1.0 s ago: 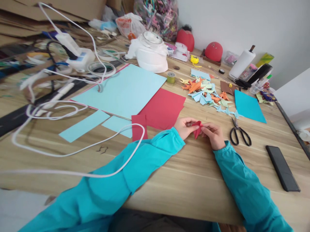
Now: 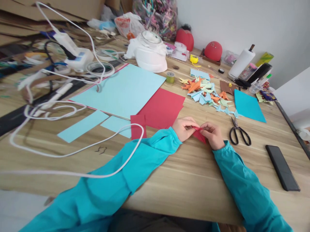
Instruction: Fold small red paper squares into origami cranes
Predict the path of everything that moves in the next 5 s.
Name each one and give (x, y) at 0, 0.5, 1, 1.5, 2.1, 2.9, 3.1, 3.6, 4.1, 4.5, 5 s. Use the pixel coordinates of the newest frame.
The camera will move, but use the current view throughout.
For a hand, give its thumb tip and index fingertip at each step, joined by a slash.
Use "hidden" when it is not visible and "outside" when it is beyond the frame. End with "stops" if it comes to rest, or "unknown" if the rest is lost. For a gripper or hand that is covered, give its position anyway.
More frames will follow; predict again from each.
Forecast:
small folded red paper: (200, 135) (199, 131) (199, 129) (198, 131) (196, 132) (198, 128) (198, 127) (194, 120) stops
left hand: (199, 128)/(201, 129) (196, 123)/(197, 123) (196, 118)/(193, 118) (202, 127)/(200, 127) (199, 121)/(198, 123) (203, 126)/(201, 124) (201, 125)/(201, 126) (197, 117)/(195, 119) (199, 120)/(198, 122) (201, 126)/(199, 124) (201, 123)/(197, 126)
right hand: (199, 131)/(200, 130) (200, 130)/(200, 128) (200, 129)/(200, 127) (198, 129)/(199, 129) (197, 130)/(200, 130) (200, 127)/(201, 128) (200, 127)/(201, 129) (198, 128)/(197, 135) (195, 131)/(196, 136) stops

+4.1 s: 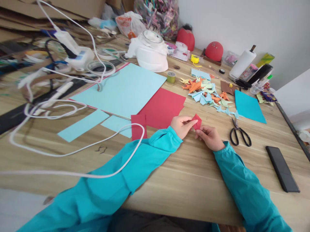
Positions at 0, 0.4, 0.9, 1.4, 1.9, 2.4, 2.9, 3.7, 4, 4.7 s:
small folded red paper: (197, 122) (195, 123) (194, 122) (194, 126) (195, 122) (197, 125) (194, 126) (193, 128) (193, 129) (199, 125)
left hand: (199, 121)/(198, 123) (201, 126)/(199, 124) (201, 123)/(198, 127) (203, 125)/(199, 127) (192, 110)/(198, 125) (202, 124)/(199, 128) (197, 116)/(196, 128) (199, 121)/(197, 130) (198, 119)/(196, 129) (202, 123)/(195, 132)
right hand: (195, 131)/(196, 136) (196, 131)/(197, 137) (195, 133)/(197, 139) (195, 133)/(198, 141) (197, 130)/(199, 138) (198, 130)/(199, 138) (195, 132)/(197, 140) (195, 133)/(199, 143) (196, 133)/(199, 143) (200, 127)/(197, 135)

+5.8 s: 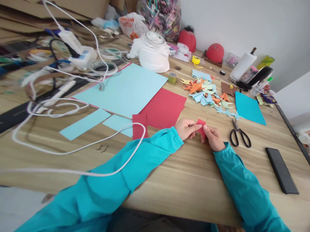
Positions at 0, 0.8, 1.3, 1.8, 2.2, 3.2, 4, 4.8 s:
small folded red paper: (201, 127) (196, 134) (195, 131) (194, 129) (193, 131) (194, 124) (200, 125) (200, 123)
left hand: (203, 124)/(195, 134) (202, 127)/(199, 131) (202, 128)/(200, 128) (203, 130)/(199, 128) (200, 123)/(199, 123) (196, 115)/(193, 117) (202, 125)/(197, 122) (204, 129)/(199, 122)
right hand: (203, 127)/(202, 140) (196, 133)/(197, 142) (194, 135)/(199, 144) (193, 135)/(199, 142) (194, 135)/(199, 142) (199, 129)/(201, 139) (201, 127)/(201, 137) (197, 132)/(199, 138)

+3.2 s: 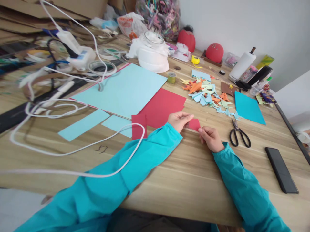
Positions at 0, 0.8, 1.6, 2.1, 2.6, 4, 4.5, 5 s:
small folded red paper: (194, 124) (200, 125) (200, 123) (199, 126) (196, 130) (202, 124) (200, 125) (199, 126)
left hand: (195, 115)/(192, 117) (201, 124)/(197, 122) (204, 129)/(199, 122) (201, 120)/(197, 126) (203, 129)/(200, 128) (200, 125)/(201, 119) (199, 125)/(201, 120) (197, 125)/(199, 122)
right hand: (199, 129)/(201, 139) (201, 127)/(201, 137) (197, 132)/(199, 138) (196, 134)/(199, 142) (191, 139)/(197, 146) (206, 123)/(201, 132) (204, 125)/(202, 132) (201, 128)/(200, 133)

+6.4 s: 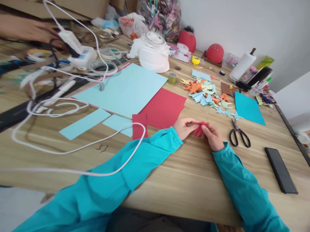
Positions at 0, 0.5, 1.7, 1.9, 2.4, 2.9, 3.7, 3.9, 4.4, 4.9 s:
small folded red paper: (200, 128) (205, 128) (200, 127) (200, 126) (201, 127) (202, 127) (197, 133) (197, 134) (197, 135) (201, 129)
left hand: (202, 126)/(200, 125) (204, 129)/(203, 127) (201, 128)/(201, 117) (201, 128)/(200, 117) (200, 127)/(199, 119) (201, 127)/(199, 121) (206, 131)/(201, 128) (205, 129)/(202, 128) (201, 122)/(200, 129) (203, 126)/(201, 126)
right hand: (202, 126)/(200, 130) (207, 122)/(202, 131) (200, 127)/(200, 125) (199, 127)/(201, 129) (199, 128)/(202, 131) (200, 128)/(204, 131) (196, 134)/(200, 136) (196, 134)/(201, 137) (195, 136)/(200, 138) (202, 127)/(203, 131)

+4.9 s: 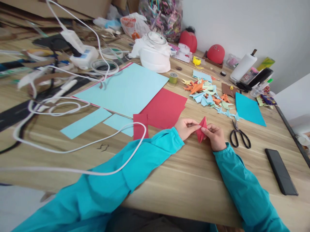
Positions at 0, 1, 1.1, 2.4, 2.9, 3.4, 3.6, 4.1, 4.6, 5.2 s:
small folded red paper: (202, 130) (199, 131) (197, 133) (198, 127) (196, 126) (196, 120) (195, 119) (197, 127) (196, 127) (199, 124)
left hand: (204, 126)/(201, 127) (204, 127)/(203, 127) (205, 128)/(202, 128) (204, 130)/(201, 127) (198, 116)/(197, 122) (199, 119)/(195, 120) (198, 117)/(194, 118) (204, 129)/(201, 128) (197, 114)/(198, 122) (204, 125)/(198, 126)
right hand: (202, 128)/(204, 131) (200, 129)/(204, 135) (198, 132)/(203, 137) (197, 133)/(199, 137) (198, 130)/(198, 135) (198, 131)/(196, 132) (199, 132)/(198, 131) (197, 132)/(197, 137) (196, 132)/(198, 139) (199, 129)/(199, 136)

